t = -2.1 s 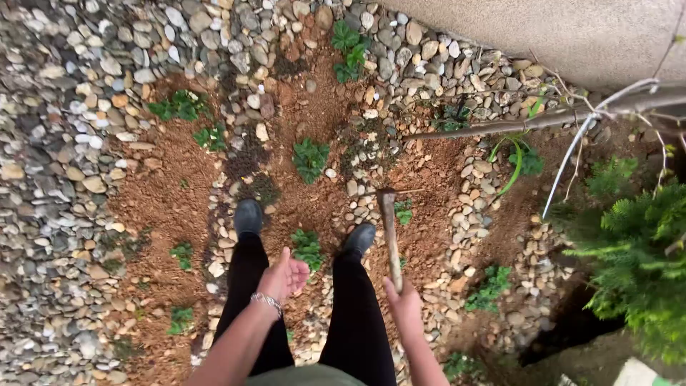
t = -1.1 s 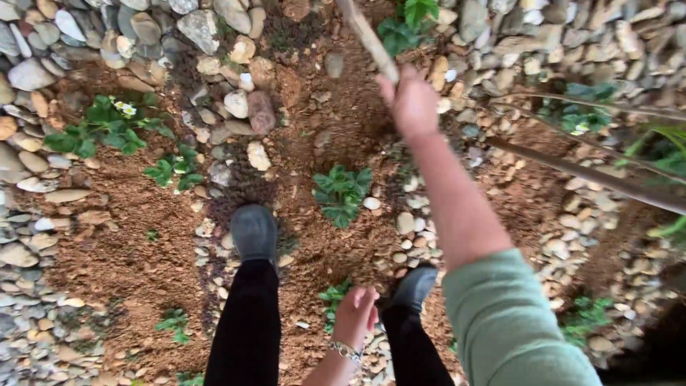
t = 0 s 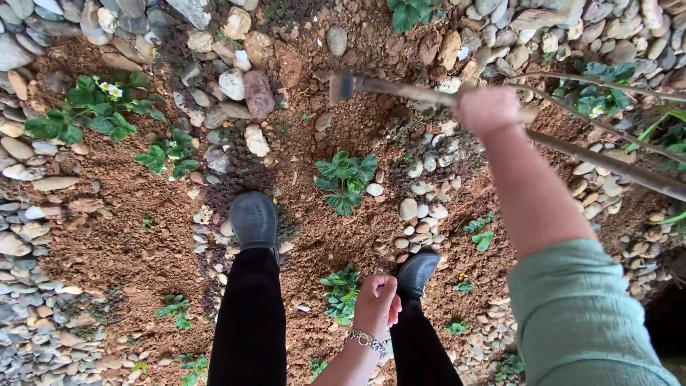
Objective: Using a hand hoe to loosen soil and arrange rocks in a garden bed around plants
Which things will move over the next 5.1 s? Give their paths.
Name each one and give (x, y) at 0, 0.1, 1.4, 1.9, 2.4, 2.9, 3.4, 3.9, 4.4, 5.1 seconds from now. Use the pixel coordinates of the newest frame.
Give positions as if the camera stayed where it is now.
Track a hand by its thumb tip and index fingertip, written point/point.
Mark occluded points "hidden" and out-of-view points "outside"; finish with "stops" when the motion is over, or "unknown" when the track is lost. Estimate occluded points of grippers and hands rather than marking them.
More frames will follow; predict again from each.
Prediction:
wooden-handled hand hoe: (413, 92) (427, 69) (386, 100) (402, 51) (343, 149) (357, 138) (388, 76) (377, 99) (372, 108) (340, 160)
angular tan stone: hidden hidden hidden hidden hidden hidden hidden (328, 93) (342, 114) (342, 114)
left hand: (396, 280)/(395, 284) (395, 276)/(395, 281) (375, 271)/(379, 271) (364, 261)/(367, 264) (350, 258)/(354, 261) (336, 264)/(338, 266) (338, 265)/(343, 268) (342, 251)/(349, 256) (342, 252)/(350, 251) (327, 255)/(335, 254)
right hand: (415, 109)/(475, 104) (488, 100)/(493, 73) (394, 152)/(402, 155) (387, 94)/(390, 100) (351, 199)/(359, 213) (344, 182)/(356, 170) (391, 114)/(398, 124) (397, 138)/(413, 148) (385, 155)/(394, 169) (362, 206)/(377, 208)

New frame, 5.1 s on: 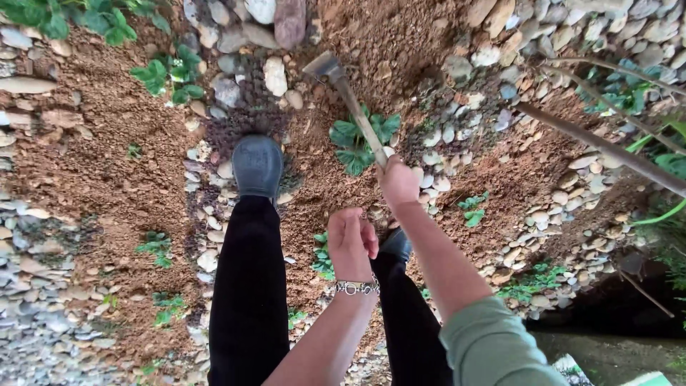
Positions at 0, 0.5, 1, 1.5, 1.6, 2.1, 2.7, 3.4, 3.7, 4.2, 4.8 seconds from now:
wooden-handled hand hoe: (360, 118) (348, 153) (359, 169) (430, 124) (422, 114) (421, 185) (337, 207) (337, 198) (341, 194) (339, 187) (340, 186)
small brown stone: hidden hidden hidden hidden hidden (434, 138) (434, 138) (472, 104) stops
angular tan stone: (383, 71) (383, 71) (383, 71) (383, 71) (383, 71) (383, 71) (383, 71) (383, 71) (420, 118) (437, 113) (422, 126)
left hand: (351, 213)/(359, 214) (345, 214)/(355, 217) (347, 217)/(358, 220) (348, 215)/(359, 216) (347, 214)/(359, 216) (352, 218)/(361, 220) (364, 220)/(365, 240) (364, 210)/(360, 227) (368, 204)/(363, 222) (369, 203)/(366, 217) (368, 200)/(366, 216)
right hand: (375, 169)/(389, 174) (356, 200)/(368, 208) (374, 208)/(384, 217) (422, 180)/(426, 196) (420, 166)/(421, 183) (432, 222)/(444, 231) (403, 165)/(405, 156) (470, 113)/(483, 108) (418, 140)/(404, 122) (434, 110)/(440, 110) (401, 149)/(397, 152)

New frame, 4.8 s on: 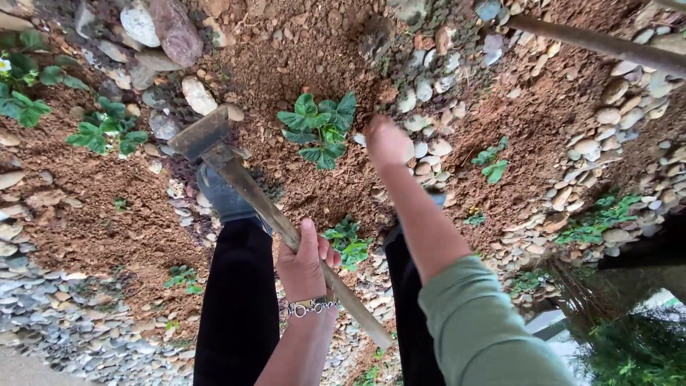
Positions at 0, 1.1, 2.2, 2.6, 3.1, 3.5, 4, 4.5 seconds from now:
wooden-handled hand hoe: (270, 212) (283, 218) (284, 215) (314, 195) (375, 144) (340, 193) (323, 194) (303, 167)
round white pebble: (360, 138) (387, 139) (441, 124) stops
left hand: (309, 218)/(312, 236) (317, 223)/(324, 249) (322, 224)/(328, 246) (354, 231)/(350, 223) (312, 238)/(318, 220) (256, 252)/(269, 237) (222, 253)/(243, 246) (193, 259)/(217, 250)
right hand: (372, 125)/(370, 129) (378, 148)/(396, 135) (415, 144)/(439, 139) (348, 300)/(338, 271) (368, 194)/(375, 205) (314, 213)/(298, 235) (302, 225)/(287, 248) (312, 216)/(327, 227)

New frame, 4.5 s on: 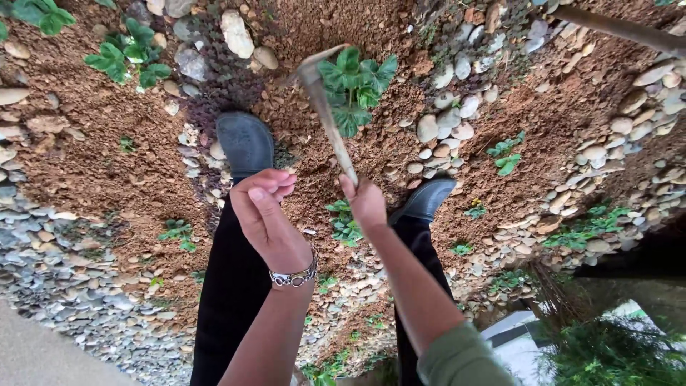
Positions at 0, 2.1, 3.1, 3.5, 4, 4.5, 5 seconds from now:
wooden-handled hand hoe: (332, 131) (626, 311) outside (415, 333) (375, 202) (381, 202) (401, 238)
left hand: (252, 189)/(273, 185) outside outside (293, 382)/(295, 371) (345, 318)/(350, 313) (343, 309)/(346, 305) (346, 306)/(348, 302)
right hand: (336, 181)/(347, 194) (618, 372)/(627, 381) outside (405, 348)/(403, 346) (382, 214)/(393, 214) (381, 215)/(397, 209) (402, 249)/(415, 252)

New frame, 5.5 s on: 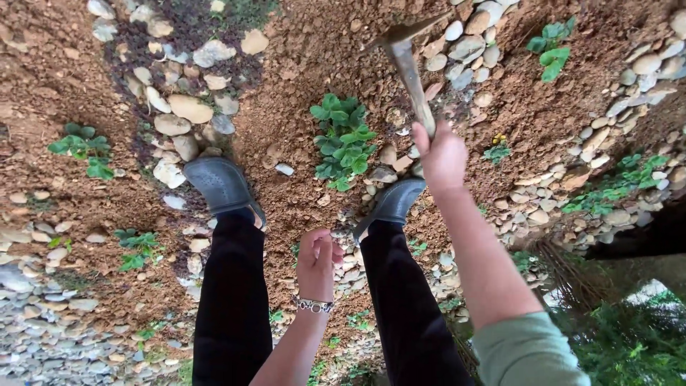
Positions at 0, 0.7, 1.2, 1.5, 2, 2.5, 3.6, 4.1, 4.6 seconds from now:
wooden-handled hand hoe: (417, 96) (302, 171) (269, 148) (186, 154) (102, 165) (85, 193) (74, 210) (84, 201) (95, 186)
oblong pale gray pebble: (284, 168) hidden hidden hidden hidden hidden hidden hidden (212, 143)
oval reddish-brown stone: hidden hidden hidden hidden (237, 150) (191, 134) stops
left hand: (325, 236)/(330, 231) (264, 232)/(270, 227) (303, 237)/(303, 243) (252, 232)/(256, 244) (200, 238)/(207, 247) (177, 246)/(192, 255) (162, 258)/(182, 263) (170, 249)/(191, 256) (174, 239)/(199, 248)
right hand: (409, 118)/(422, 128) (313, 196)/(324, 201) (270, 159)/(261, 184) (272, 179)/(275, 161) (244, 159)/(251, 160) (249, 143)/(251, 145) (239, 158)/(241, 154) (285, 180)/(273, 175) (204, 143)/(215, 140)

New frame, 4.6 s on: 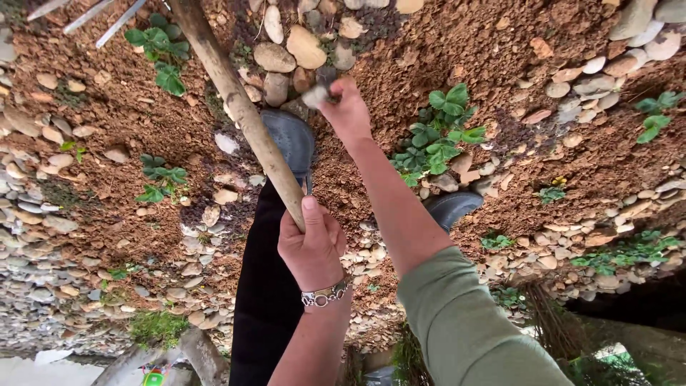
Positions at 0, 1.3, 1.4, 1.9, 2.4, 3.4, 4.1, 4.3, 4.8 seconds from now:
wooden-handled hand hoe: (238, 105) (392, 195) (398, 200) (526, 130) (457, 186) (400, 204) (401, 207) (398, 227) (414, 248)
left hand: (305, 195)/(324, 212) (366, 199)/(372, 198) (369, 199)/(377, 200) (408, 208)/(404, 210) (424, 217)/(417, 218) (424, 217)/(415, 217) (409, 209)/(399, 209) stops
right hand: (321, 94)/(330, 95) (404, 204)/(405, 202) (406, 215)/(409, 212) (511, 139)/(510, 145) (461, 208)/(466, 209) (405, 211)/(405, 215) (398, 213)/(404, 214) (397, 237)/(403, 238) (415, 258)/(421, 255)

